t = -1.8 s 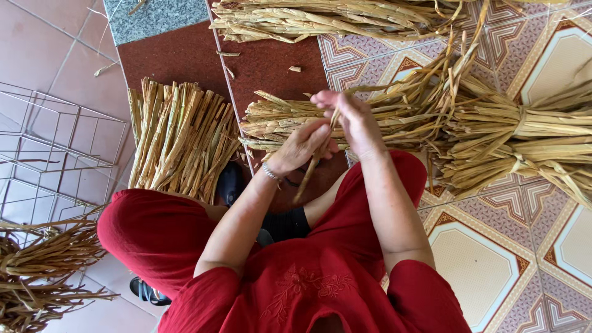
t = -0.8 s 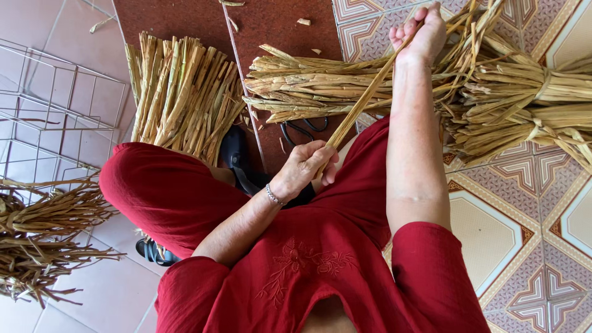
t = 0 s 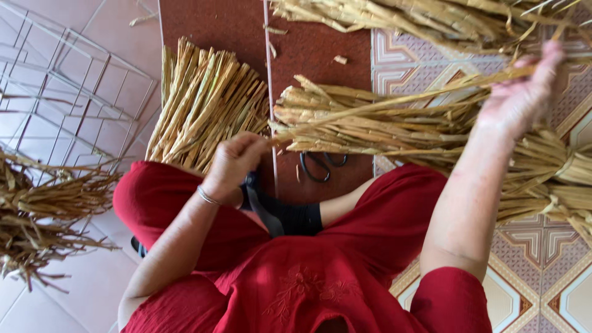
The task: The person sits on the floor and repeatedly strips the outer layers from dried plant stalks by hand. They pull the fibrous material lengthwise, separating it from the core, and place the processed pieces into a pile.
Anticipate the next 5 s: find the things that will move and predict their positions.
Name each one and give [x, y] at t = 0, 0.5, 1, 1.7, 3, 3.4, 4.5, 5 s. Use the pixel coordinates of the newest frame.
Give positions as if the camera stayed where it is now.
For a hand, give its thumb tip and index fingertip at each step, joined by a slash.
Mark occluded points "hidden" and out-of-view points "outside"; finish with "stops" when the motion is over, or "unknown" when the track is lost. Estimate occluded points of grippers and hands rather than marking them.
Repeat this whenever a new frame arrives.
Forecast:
dried plant stalk: [435, 93] outside hidden hidden hidden hidden hidden hidden
dried plant stalk: hidden hidden hidden [441, 88] [431, 125] [405, 120] [433, 118] [438, 177]
left hand: [263, 145]/[267, 147] outside outside [368, 90]/[368, 87] [376, 174]/[387, 154] [413, 127]/[414, 130] [378, 170]/[383, 187] [364, 216]/[362, 232]
right hand: [559, 52]/[542, 52] outside/[586, 12] [560, 6]/[537, 9] [452, 88]/[427, 94] [480, 96]/[440, 83] [447, 91]/[424, 89] [513, 48]/[497, 53] unknown

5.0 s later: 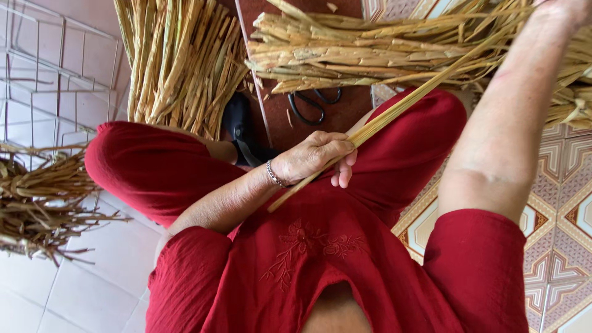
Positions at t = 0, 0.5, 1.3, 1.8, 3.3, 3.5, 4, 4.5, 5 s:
dried plant stalk: [435, 81] [452, 95] outside hidden hidden hidden hidden hidden hidden
dried plant stalk: hidden hidden hidden hidden [457, 22] [442, 10] outside outside [495, 32]
left hand: [349, 145]/[349, 163] [315, 166]/[323, 177] outside [321, 2]/outside [405, 25]/[410, 19] [365, 25]/[369, 17] [383, 45]/[393, 35] [416, 30]/[417, 58] [402, 101]/[397, 122]

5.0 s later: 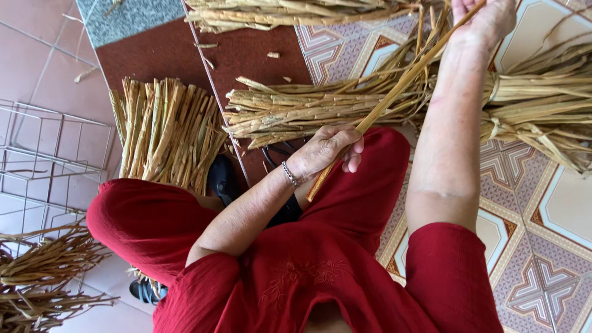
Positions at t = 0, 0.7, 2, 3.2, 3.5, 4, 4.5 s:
dried plant stalk: [407, 79] [363, 50] [300, 25] stops
wide dried plant stalk: hidden hidden [334, 58] [337, 93] [341, 89] [348, 75] [352, 96]
left hand: [356, 133]/[356, 150] [264, 87]/[261, 89] [294, 71]/[293, 68] [339, 73]/[351, 74] [349, 58]/[357, 72] [349, 73]/[356, 89] [345, 104]/[353, 120]
right hand: outside [457, 23]/[447, 28] [357, 56]/[347, 69] [363, 33]/[349, 34] [362, 25]/[349, 32] [373, 16]/[362, 22] [397, 17]/[388, 21]

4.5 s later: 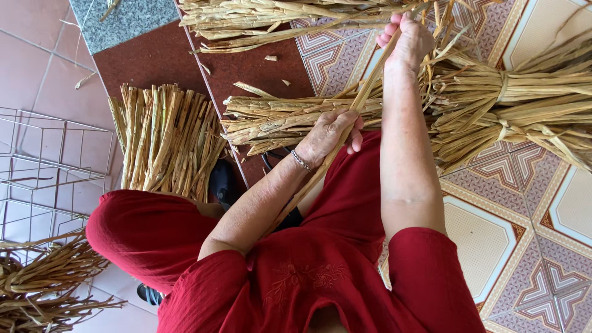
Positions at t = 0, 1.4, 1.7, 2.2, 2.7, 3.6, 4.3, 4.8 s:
wide dried plant stalk: [359, 100] [349, 91] [346, 97] [354, 96] [373, 93] [312, 19] stops
left hand: [351, 112]/[359, 127] [337, 113]/[343, 128] [337, 118]/[342, 133] [335, 139]/[342, 151] [327, 165]/[335, 171] [205, 39]/[190, 33] [311, 105]/[308, 100] [299, 96]/[300, 91]
right hand: [409, 13]/[398, 16] [339, 92]/[332, 102] [350, 83]/[343, 92] [357, 82]/[349, 88] [379, 81]/[370, 86] [351, 9]/[345, 12] [386, 32]/[383, 34] [356, 92]/[345, 102]

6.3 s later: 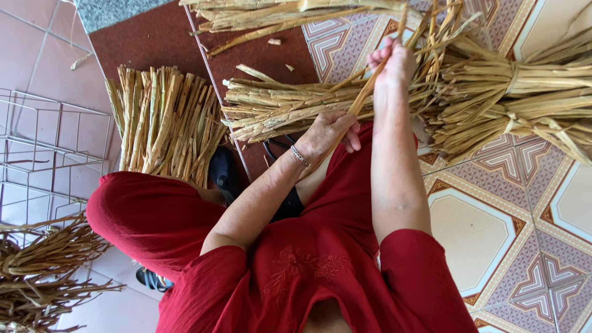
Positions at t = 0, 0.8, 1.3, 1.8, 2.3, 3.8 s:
golden dried plant stalk: [370, 85] [392, 110] [365, 91] [380, 78] [355, 30] hidden
left hand: [352, 116]/[355, 132] [327, 170]/[331, 184] [332, 136]/[336, 153] [326, 148]/[330, 159] [238, 63]/[239, 72] [321, 95]/[320, 86]
right hand: [398, 39]/[388, 43] [459, 36]/[444, 45] [378, 68]/[361, 75] [392, 62]/[376, 66] [392, 12]/[388, 14] [374, 54]/[359, 57]

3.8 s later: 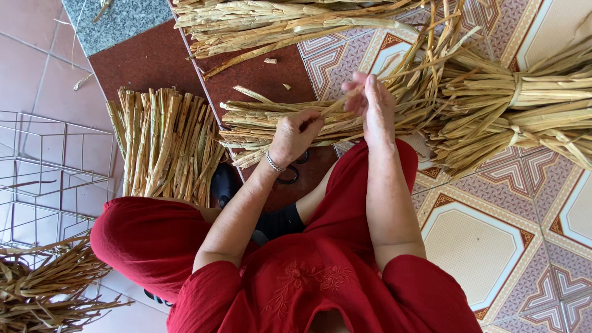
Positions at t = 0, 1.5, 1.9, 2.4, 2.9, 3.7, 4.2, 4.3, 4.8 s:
dried plant stalk: [356, 93] [377, 128] [381, 129] [363, 89] [317, 16] hidden hidden hidden hidden
thin dried plant stalk: hidden hidden hidden hidden hidden [367, 88] [372, 79] [386, 70] [407, 54]
left hand: [321, 122]/[320, 113] [342, 171]/[344, 186] [326, 190]/[331, 203] [262, 126]/[258, 129] [206, 43]/[191, 32] [326, 129]/[323, 125] [324, 123]/[321, 106] [332, 113]/[326, 90] [393, 68]/[393, 80]
right hand: [373, 80]/[358, 84] [422, 76]/[407, 80] [435, 73]/[418, 77] [433, 50]/[418, 53] [373, 4]/[366, 7] [391, 72]/[397, 72] [385, 63]/[372, 64] [398, 57]/[375, 59] [438, 20]/[389, 39]

